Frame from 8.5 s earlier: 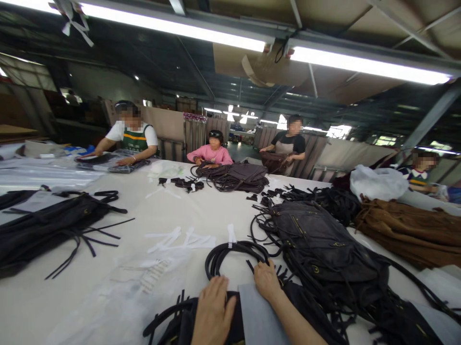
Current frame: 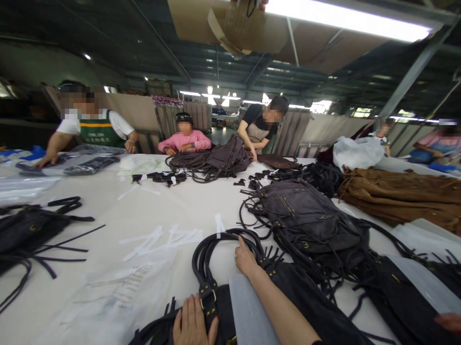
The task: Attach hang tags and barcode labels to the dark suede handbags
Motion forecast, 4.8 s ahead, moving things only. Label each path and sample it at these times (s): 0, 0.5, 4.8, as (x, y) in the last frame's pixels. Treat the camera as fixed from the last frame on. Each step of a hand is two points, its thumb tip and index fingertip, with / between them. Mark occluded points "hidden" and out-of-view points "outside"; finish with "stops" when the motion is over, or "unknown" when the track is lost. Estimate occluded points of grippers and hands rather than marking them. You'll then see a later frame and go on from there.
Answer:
right hand: (240, 256)/(237, 254) (240, 254)/(236, 252) (264, 249)/(259, 248)

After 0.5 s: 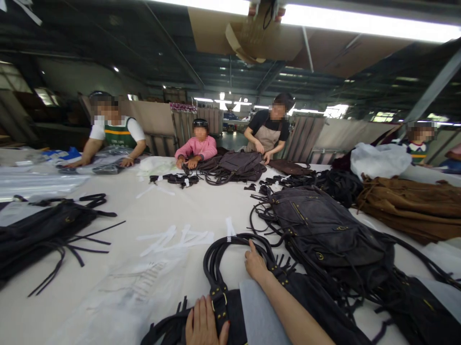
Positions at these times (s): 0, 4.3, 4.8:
right hand: (252, 259)/(247, 257) (276, 256)/(271, 255) (272, 200)/(267, 195)

